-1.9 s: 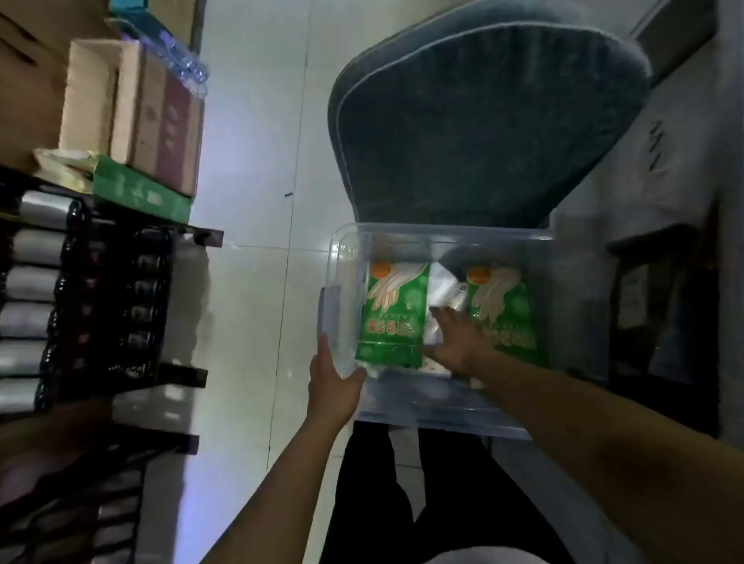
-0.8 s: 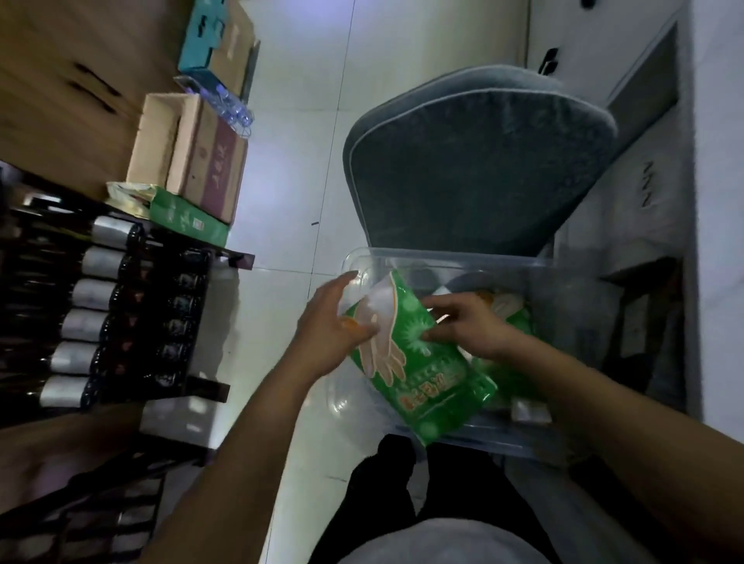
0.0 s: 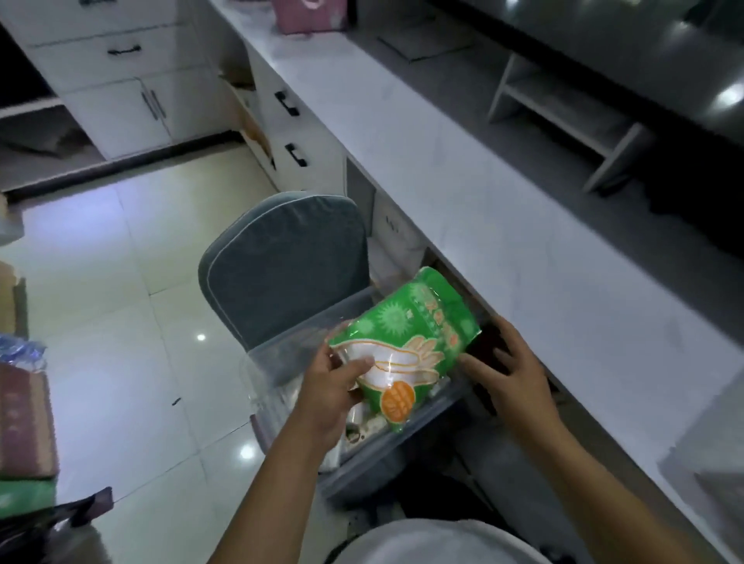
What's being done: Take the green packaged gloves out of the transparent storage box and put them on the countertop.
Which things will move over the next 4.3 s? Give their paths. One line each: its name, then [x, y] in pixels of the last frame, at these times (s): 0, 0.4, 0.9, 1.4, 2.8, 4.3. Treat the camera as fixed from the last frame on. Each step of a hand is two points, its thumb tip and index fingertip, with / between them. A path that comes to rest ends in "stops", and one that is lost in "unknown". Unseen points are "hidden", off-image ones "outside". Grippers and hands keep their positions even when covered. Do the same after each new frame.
green glove packet: [405, 343] [561, 338] [596, 298] stops
green glove packet: [389, 355] [389, 355] [389, 355] [389, 355] [391, 362] [532, 257]
left hand: [372, 365]/[361, 336] [538, 379]/[532, 328] [587, 347]/[574, 304] [494, 350]/[473, 307] [379, 350]/[374, 348] [511, 275]/[471, 261]
right hand: [454, 356]/[482, 310] [566, 380]/[610, 342] [594, 341]/[612, 314] [583, 351]/[596, 316] [428, 430]/[431, 397] [621, 268]/[617, 257]

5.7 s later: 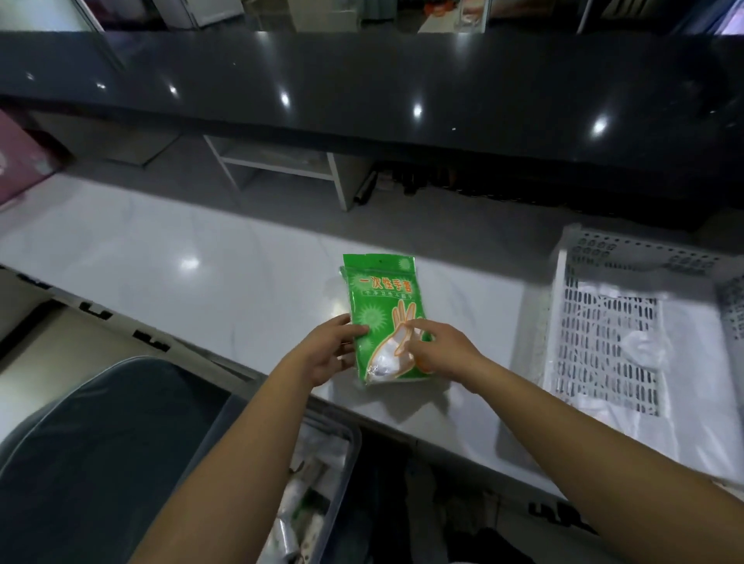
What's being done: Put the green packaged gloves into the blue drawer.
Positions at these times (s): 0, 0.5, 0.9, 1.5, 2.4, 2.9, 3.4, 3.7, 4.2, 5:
green glove packet: [385, 317] [370, 399] [384, 452] outside outside outside outside outside outside outside
left hand: [369, 333]/[372, 322] [353, 420]/[346, 403] [364, 472]/[361, 449] outside outside outside outside outside outside outside
right hand: [408, 339]/[403, 323] [408, 420]/[400, 402] [474, 524]/[520, 473] outside outside outside outside outside outside outside

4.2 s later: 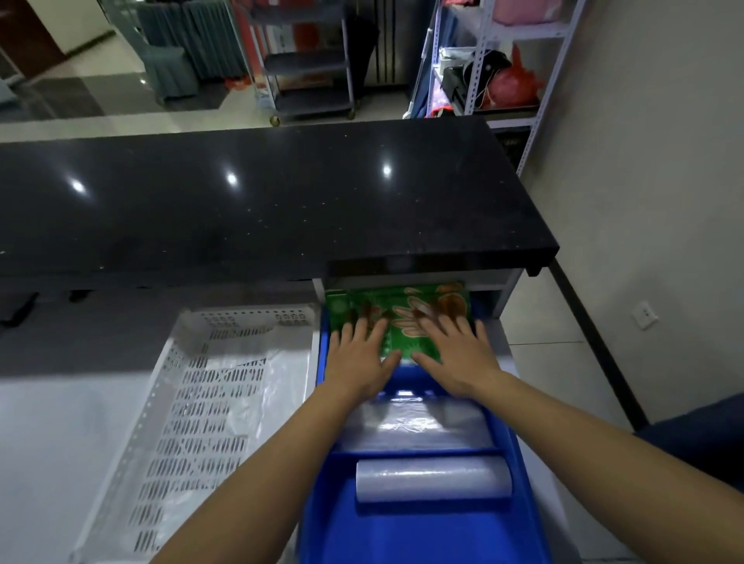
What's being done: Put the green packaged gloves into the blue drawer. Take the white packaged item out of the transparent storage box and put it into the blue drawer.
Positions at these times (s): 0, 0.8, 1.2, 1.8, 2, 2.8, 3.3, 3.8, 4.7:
left hand: [399, 349]/[382, 315] outside/[299, 475] outside outside outside outside outside outside outside
right hand: [414, 352]/[420, 315] outside/[390, 490] outside outside outside outside outside outside outside

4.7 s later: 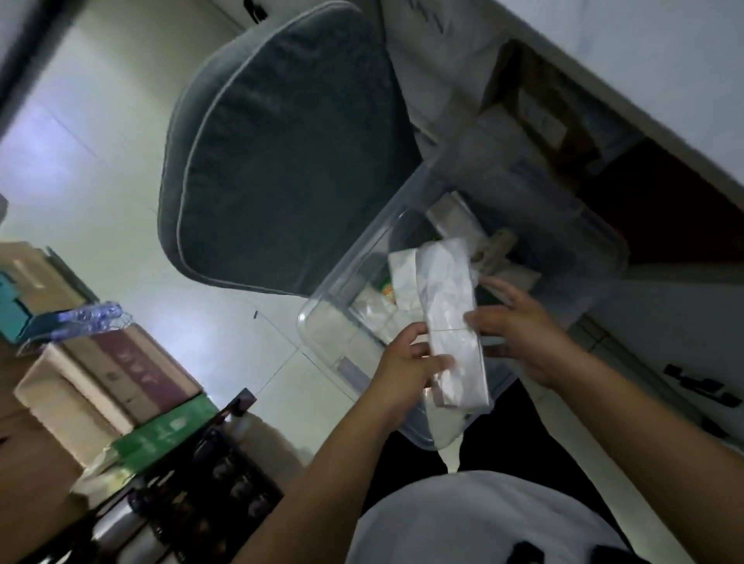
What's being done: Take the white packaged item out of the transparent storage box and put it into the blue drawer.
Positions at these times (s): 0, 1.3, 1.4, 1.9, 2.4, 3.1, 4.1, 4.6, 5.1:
white bundle of plastic bags: [453, 326] [515, 322] [514, 320] [526, 371] [511, 392] outside hidden hidden hidden
white bundle of plastic bags: [375, 312] [378, 326] [389, 337] [407, 307] [451, 311] outside hidden hidden hidden
left hand: [453, 363]/[444, 332] [401, 326]/[404, 322] [401, 332]/[402, 328] [399, 307]/[404, 285] [453, 362]/[478, 327] outside unknown
right hand: [462, 318]/[472, 282] [548, 357]/[539, 334] [545, 357]/[538, 335] [538, 383]/[543, 358] [530, 386]/[528, 343] outside unknown

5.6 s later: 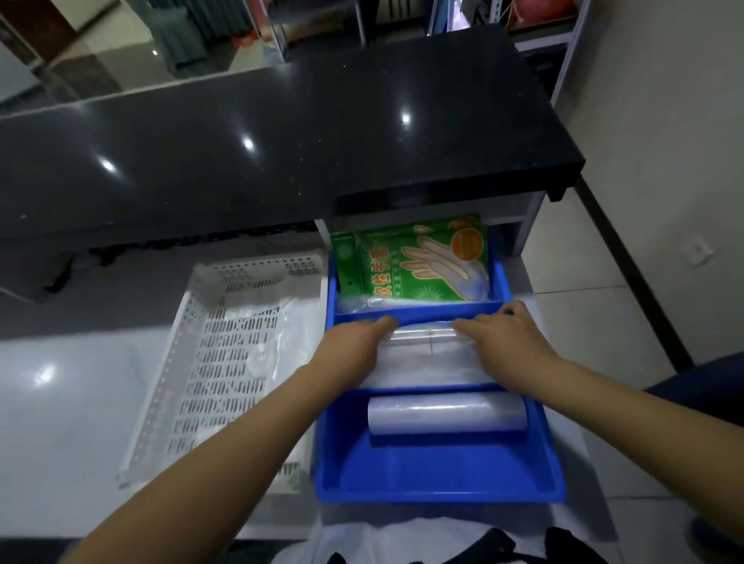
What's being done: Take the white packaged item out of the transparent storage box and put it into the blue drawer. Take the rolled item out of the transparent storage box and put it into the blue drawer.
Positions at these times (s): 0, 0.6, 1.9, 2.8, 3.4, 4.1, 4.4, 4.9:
left hand: [367, 343]/[393, 321] [374, 340]/[383, 309] outside outside outside outside outside outside
right hand: [490, 338]/[455, 324] [472, 338]/[457, 299] outside/[159, 531] outside outside outside outside outside

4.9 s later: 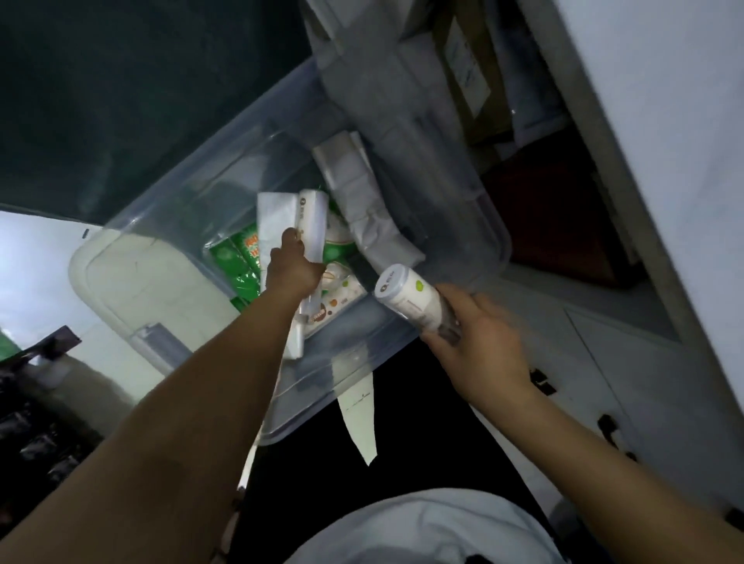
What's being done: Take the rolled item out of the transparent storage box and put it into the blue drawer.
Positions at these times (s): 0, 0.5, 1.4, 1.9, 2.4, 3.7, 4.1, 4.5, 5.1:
white roll with printed label: [418, 302] [413, 315] outside outside outside outside outside stops
white roll with printed label: [310, 248] [303, 327] outside outside outside outside outside outside outside
left hand: [328, 265]/[298, 236] [323, 363]/[274, 304] outside outside outside outside outside outside outside
right hand: [425, 338]/[434, 289] [418, 334]/[426, 293] outside outside outside outside outside outside outside

